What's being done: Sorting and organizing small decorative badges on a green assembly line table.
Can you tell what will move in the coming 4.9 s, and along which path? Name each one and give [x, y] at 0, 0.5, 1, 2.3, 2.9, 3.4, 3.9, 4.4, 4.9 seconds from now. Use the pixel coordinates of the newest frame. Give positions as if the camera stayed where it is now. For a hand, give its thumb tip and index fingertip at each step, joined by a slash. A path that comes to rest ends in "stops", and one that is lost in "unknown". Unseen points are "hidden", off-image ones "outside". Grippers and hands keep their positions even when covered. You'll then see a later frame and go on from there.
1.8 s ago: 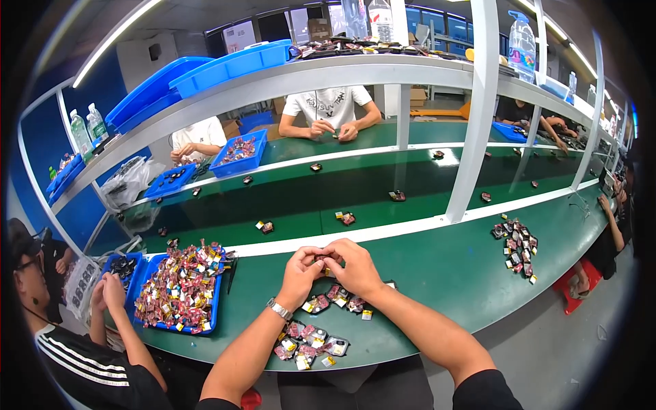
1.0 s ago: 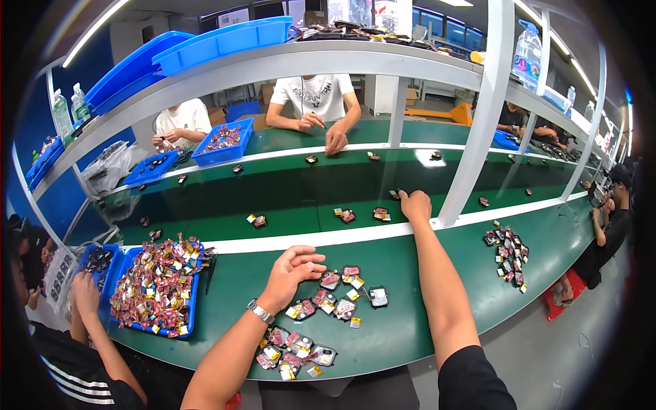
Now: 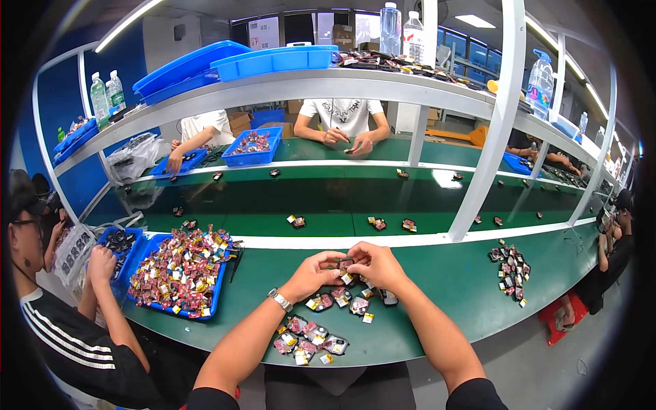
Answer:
black badge with pink board and yellow tag: [345, 266] [342, 264] [338, 264] [344, 263] [345, 263] [346, 257] [350, 259] [348, 260] [358, 260]
left hand: [339, 273]/[345, 259] [335, 268]/[340, 252] [334, 269]/[338, 255] stops
right hand: [351, 270]/[352, 258] [342, 267]/[343, 252] [346, 275]/[343, 268] [342, 270]/[340, 266] [338, 273]/[334, 267] [341, 270]/[336, 264] [340, 265]/[342, 258] [340, 265]/[342, 259] [341, 260]/[344, 252]

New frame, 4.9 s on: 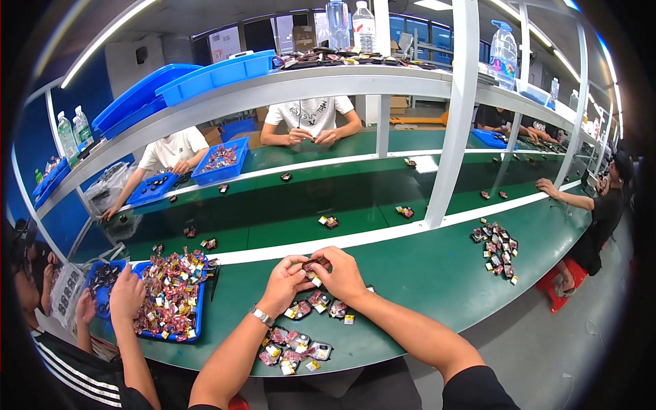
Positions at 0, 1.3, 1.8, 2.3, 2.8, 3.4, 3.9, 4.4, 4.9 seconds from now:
black badge with pink board and yellow tag: [315, 269] [289, 233] [280, 234] stops
black badge with pink board and yellow tag: [406, 211] [341, 250] [303, 267] [303, 269] [303, 271] [308, 272] stops
left hand: [304, 270]/[307, 260] [272, 229]/[270, 223] [296, 264]/[303, 256] [300, 267]/[304, 257] [300, 268]/[305, 258] [304, 271]/[308, 261] [306, 276]/[310, 264] [301, 271]/[306, 262] [301, 272]/[305, 263]
right hand: [314, 265]/[316, 257] [337, 264]/[329, 238] [313, 274]/[305, 250] [317, 272]/[308, 262] [318, 276]/[310, 269] [320, 278]/[316, 272] [314, 282]/[312, 278] [313, 280]/[310, 274] [311, 277]/[308, 271]

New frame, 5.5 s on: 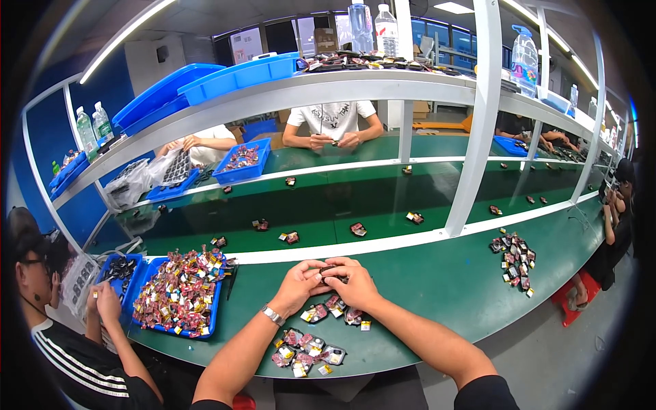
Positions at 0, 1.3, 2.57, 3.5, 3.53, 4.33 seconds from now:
black badge with pink board and yellow tag: [328, 275] [328, 275] [338, 266] hidden hidden [469, 206]
black badge with pink board and yellow tag: [415, 217] [415, 217] [415, 217] [415, 217] [415, 217] [448, 234]
right hand: [329, 280]/[324, 273] [330, 274]/[333, 268] [338, 259]/[339, 252] [464, 204]/[472, 201] [462, 206]/[469, 202] [468, 239]/[464, 241]

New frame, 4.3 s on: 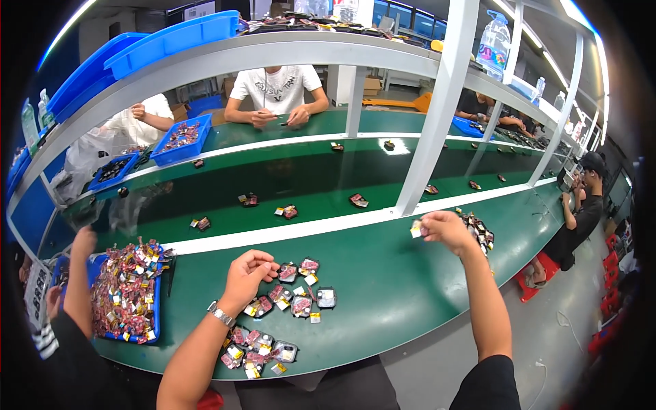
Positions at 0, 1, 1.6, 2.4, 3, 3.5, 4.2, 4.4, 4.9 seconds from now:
black badge with pink board and yellow tag: [358, 201] [358, 201] [359, 192] [362, 180] [366, 203] stops
black badge with pink board and yellow tag: [421, 230] [282, 274] [261, 260] stops
black badge with pink board and yellow tag: [288, 211] [288, 211] [288, 211] [288, 211] [326, 204] [286, 239] hidden hidden hidden
left hand: [268, 264]/[271, 259] [276, 268]/[282, 259] [256, 256]/[259, 243] [253, 263]/[256, 249] [255, 259]/[256, 246] [255, 256]/[257, 240] [261, 260]/[263, 245] [262, 260]/[263, 245] [265, 264]/[267, 249]
right hand: [425, 220]/[421, 222] [295, 262]/[293, 257] [368, 201]/[379, 186] [356, 185]/[364, 169] [328, 210]/[346, 192] [295, 238]/[294, 222] [270, 257]/[265, 244] [273, 256]/[266, 243] [280, 264]/[273, 258]

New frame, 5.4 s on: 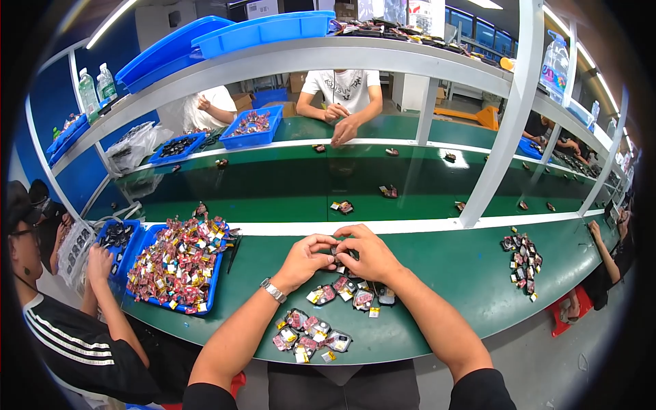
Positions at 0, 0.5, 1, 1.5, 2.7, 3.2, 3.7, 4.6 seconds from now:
black badge with pink board and yellow tag: [336, 252] [335, 251] [336, 250] [337, 250] [340, 247] [336, 246] [335, 246] [361, 205]
black badge with pink board and yellow tag: [343, 207] [343, 207] [343, 207] [343, 207] [343, 207] [343, 207] [343, 207] [401, 205]
left hand: [332, 257]/[336, 242] [330, 256]/[335, 243] [326, 253]/[332, 242] [326, 253]/[331, 242] [328, 249]/[332, 239] [326, 251]/[330, 239] [327, 248]/[331, 239] [324, 243]/[326, 234]
right hand: [343, 257]/[342, 253] [341, 259]/[340, 255] [338, 258]/[337, 254] [336, 259]/[334, 252] [334, 247]/[340, 239] [336, 253]/[336, 247] [334, 250]/[335, 243] [405, 201]/[411, 191]

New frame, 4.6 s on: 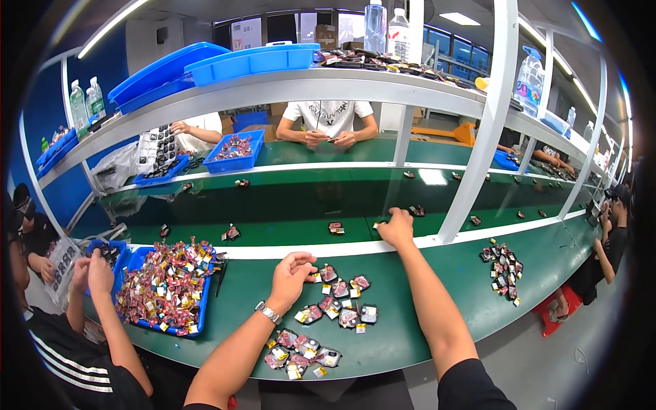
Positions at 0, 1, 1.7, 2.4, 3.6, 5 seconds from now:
black badge with pink board and yellow tag: [380, 227] [325, 272] [324, 274] [331, 274] [335, 272] [410, 216]
left hand: [309, 265]/[310, 257] [314, 271]/[318, 256] [319, 279]/[321, 262] [315, 272]/[320, 262] [313, 269]/[319, 259] [306, 270]/[309, 261]
right hand: [384, 222]/[390, 212] [328, 276]/[325, 263] [327, 277]/[326, 274] [324, 278]/[322, 274] [324, 273]/[324, 266] [403, 212]/[406, 214]

